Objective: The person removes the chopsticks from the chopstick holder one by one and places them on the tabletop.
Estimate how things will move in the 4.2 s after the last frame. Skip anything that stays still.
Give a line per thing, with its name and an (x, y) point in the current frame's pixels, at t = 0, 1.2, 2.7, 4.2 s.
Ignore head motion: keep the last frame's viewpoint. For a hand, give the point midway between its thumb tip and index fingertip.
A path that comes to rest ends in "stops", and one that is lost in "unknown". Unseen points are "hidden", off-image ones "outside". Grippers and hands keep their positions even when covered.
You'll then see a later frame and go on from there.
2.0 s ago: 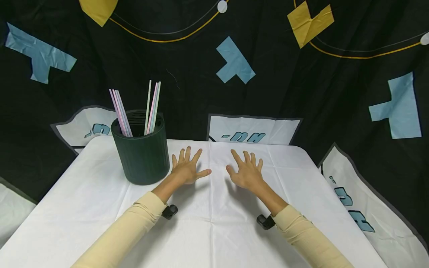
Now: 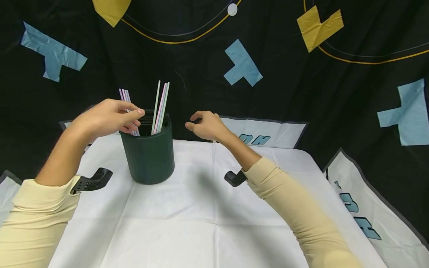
dark green chopstick holder: (149, 150) (149, 149) (157, 152) (214, 160)
left hand: (144, 115) (126, 113) (137, 122) (200, 131)
right hand: (190, 123) (170, 118) (177, 123) (237, 132)

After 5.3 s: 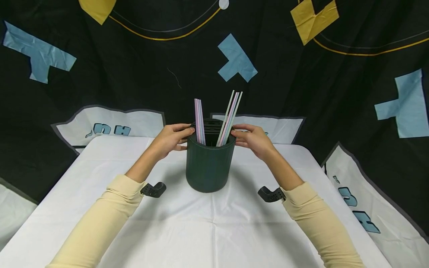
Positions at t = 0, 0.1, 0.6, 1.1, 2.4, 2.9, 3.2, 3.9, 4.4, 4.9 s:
pale green straw-like chopstick: (233, 118) (233, 118) (234, 118) (232, 118) (278, 119) (289, 155) (289, 165) (288, 178) stops
right hand: (234, 129) (236, 127) (234, 124) (233, 124) (282, 109) (290, 146) (289, 158) (286, 169) (289, 171) unknown

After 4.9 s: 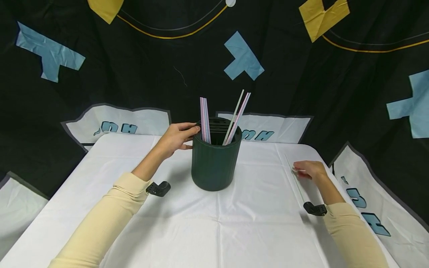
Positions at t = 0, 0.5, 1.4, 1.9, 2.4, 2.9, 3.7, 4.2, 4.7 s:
light blue straw-like chopstick: (239, 118) (239, 118) (239, 118) (239, 118) (241, 115) (252, 104) (280, 115) (291, 144) (293, 165)

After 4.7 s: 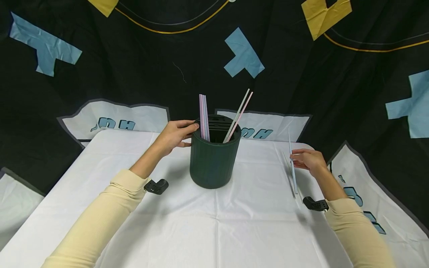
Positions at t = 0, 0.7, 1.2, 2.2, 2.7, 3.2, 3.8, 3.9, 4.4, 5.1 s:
light blue straw-like chopstick: (292, 163) (290, 172) (289, 176) stops
pink straw-like chopstick: (239, 117) (239, 117) (239, 117) (239, 117) (239, 117) (239, 117) (239, 117) (240, 117) (240, 117) (252, 108)
right hand: (293, 154) (290, 163) (289, 167) (289, 165) (281, 145) (256, 127) (240, 123) (239, 123) (239, 123) (254, 107)

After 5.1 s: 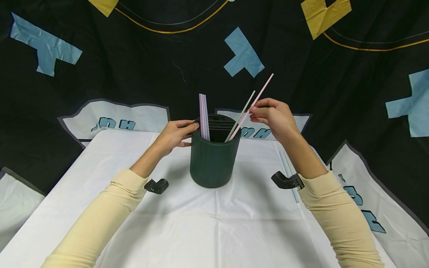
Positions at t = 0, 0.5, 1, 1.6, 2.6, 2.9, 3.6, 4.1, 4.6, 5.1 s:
pink straw-like chopstick: (251, 107) (268, 97) (280, 114) (283, 147) (283, 172) (284, 174) stops
right hand: (254, 106) (274, 90) (285, 105) (286, 138) (283, 163) (284, 165) (285, 166) (285, 166) (281, 149) (260, 126)

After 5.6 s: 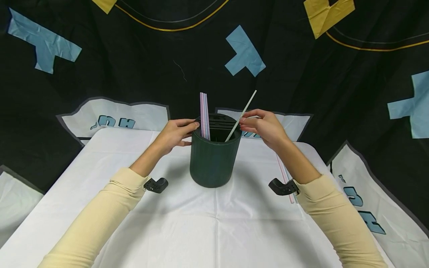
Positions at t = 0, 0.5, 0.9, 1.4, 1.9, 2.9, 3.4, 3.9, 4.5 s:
pale green straw-like chopstick: (241, 116) (240, 116) (241, 116) (243, 112) (256, 105) (286, 120) (285, 148) (281, 166) (280, 175)
right hand: (244, 118) (239, 120) (238, 123) (243, 117) (258, 103) (291, 111) (288, 138) (280, 155) (280, 163)

